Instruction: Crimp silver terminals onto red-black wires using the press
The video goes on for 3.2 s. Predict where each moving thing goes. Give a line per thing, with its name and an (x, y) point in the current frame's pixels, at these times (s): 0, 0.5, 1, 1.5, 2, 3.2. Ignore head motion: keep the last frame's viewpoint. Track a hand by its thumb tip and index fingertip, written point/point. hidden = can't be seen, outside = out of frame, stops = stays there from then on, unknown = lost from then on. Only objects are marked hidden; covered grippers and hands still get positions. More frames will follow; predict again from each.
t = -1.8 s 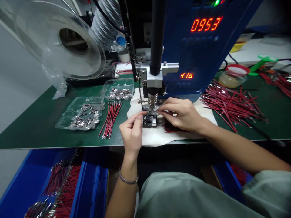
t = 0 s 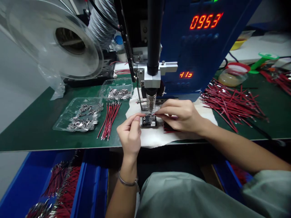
red-black wire: (159, 116) (158, 114) (158, 114) (159, 116) (149, 141) hidden
small silver terminal: (149, 114) (148, 113) (148, 113) (151, 115) (137, 135) hidden
left hand: (139, 117)/(144, 116) (138, 116)/(143, 114) (138, 116)/(143, 114) (134, 118)/(140, 117) (161, 153)/(165, 155) (105, 118)/(101, 123)
right hand: (162, 116)/(157, 115) (160, 115)/(155, 114) (160, 115)/(155, 114) (161, 116)/(156, 116) (147, 145)/(143, 146) (175, 120)/(172, 121)

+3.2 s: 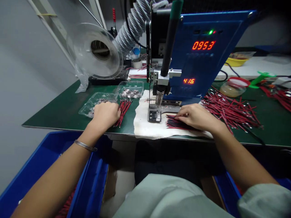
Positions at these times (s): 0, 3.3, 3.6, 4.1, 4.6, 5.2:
red-black wire: hidden (171, 110) (169, 109) (167, 107) (166, 109) (165, 109)
small silver terminal: hidden hidden hidden hidden (105, 110) (141, 103)
left hand: (120, 109)/(115, 114) (103, 96)/(100, 96) (109, 108)/(104, 107) (107, 109)/(106, 109) (107, 112)/(105, 111) (141, 104)/(140, 104)
right hand: (177, 117)/(175, 119) (173, 110)/(170, 111) (170, 108)/(169, 110) (167, 108)/(166, 110) (166, 111)/(161, 111) (166, 110)/(162, 111)

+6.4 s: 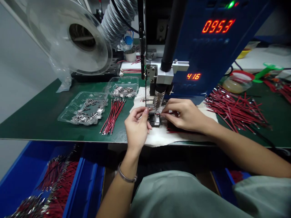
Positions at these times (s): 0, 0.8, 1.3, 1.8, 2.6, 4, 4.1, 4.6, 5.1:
small silver terminal: (150, 110) (153, 111) (154, 113) stops

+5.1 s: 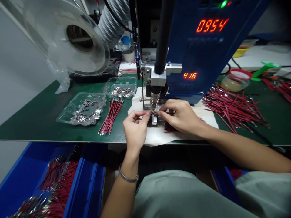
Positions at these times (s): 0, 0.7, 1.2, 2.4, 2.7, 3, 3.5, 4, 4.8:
red-black wire: (163, 112) (162, 113) (162, 113) (162, 114) (162, 113) (163, 113) (162, 113) (168, 122) (112, 111)
small silver terminal: (152, 112) (151, 112) (152, 112) (151, 111) (150, 111) (151, 111) (150, 111) (154, 124) hidden
left hand: (150, 112)/(148, 114) (150, 112)/(147, 116) (151, 112)/(148, 116) (150, 111)/(149, 114) (149, 111)/(149, 114) (150, 111)/(149, 115) (149, 111)/(149, 115) (157, 128)/(158, 127) (112, 106)/(107, 109)
right hand: (159, 112)/(159, 115) (162, 115)/(158, 115) (162, 115)/(157, 116) (162, 115)/(157, 115) (162, 114)/(157, 115) (162, 115)/(157, 115) (162, 114)/(158, 115) (166, 125)/(162, 125) (175, 118)/(173, 117)

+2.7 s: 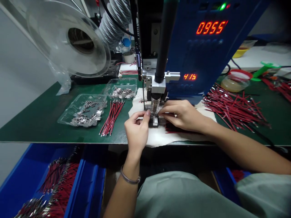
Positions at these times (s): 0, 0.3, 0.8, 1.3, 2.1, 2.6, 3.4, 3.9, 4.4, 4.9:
red-black wire: (163, 114) (164, 114) (163, 114) (169, 123) (113, 111) hidden hidden hidden hidden hidden
small silver terminal: (151, 112) (152, 112) (151, 112) (155, 124) hidden hidden hidden hidden hidden hidden
small silver terminal: hidden hidden hidden hidden hidden hidden (92, 98) (147, 106) (151, 112) (153, 113)
left hand: (150, 112)/(150, 115) (151, 112)/(150, 115) (150, 111)/(150, 115) (158, 129)/(159, 127) (114, 107)/(108, 110) (82, 118)/(76, 115) (96, 99)/(94, 98) (148, 108)/(147, 106) (150, 112)/(149, 111) (152, 113)/(152, 113)
right hand: (163, 115)/(157, 116) (163, 115)/(158, 116) (163, 115)/(159, 115) (168, 126)/(164, 126) (176, 119)/(174, 118) (176, 118)/(173, 120) (166, 115)/(163, 115) (164, 115)/(157, 116) stops

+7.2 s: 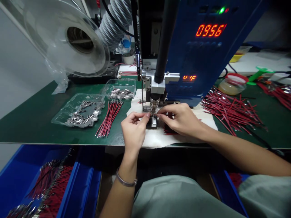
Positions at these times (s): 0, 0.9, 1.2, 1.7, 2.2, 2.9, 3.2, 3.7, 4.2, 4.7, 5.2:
red-black wire: (162, 114) (162, 114) (162, 114) (162, 116) (166, 113) (236, 98) (222, 104) hidden hidden hidden hidden
red-black wire: hidden hidden hidden hidden hidden hidden hidden (172, 119) (168, 112) (162, 113) (162, 114)
small silver terminal: (152, 114) (152, 114) (152, 114) (152, 114) (120, 88) (122, 91) hidden hidden hidden hidden hidden
small silver terminal: hidden hidden hidden hidden hidden hidden hidden (88, 118) (97, 105) (147, 111) (150, 113)
left hand: (151, 113)/(148, 117) (151, 113)/(147, 117) (151, 113)/(147, 117) (150, 113)/(146, 117) (120, 88)/(118, 90) (125, 87)/(119, 90) (100, 91)/(93, 90) (90, 118)/(86, 117) (96, 105)/(96, 101) (146, 112)/(145, 111) (149, 114)/(149, 111)
right hand: (160, 116)/(157, 117) (160, 116)/(157, 117) (160, 116)/(157, 117) (161, 117)/(156, 116) (171, 116)/(166, 116) (238, 98)/(230, 97) (218, 104)/(215, 101) (174, 120)/(170, 122) (167, 113)/(166, 115) (159, 114)/(158, 116) (160, 115)/(158, 117)

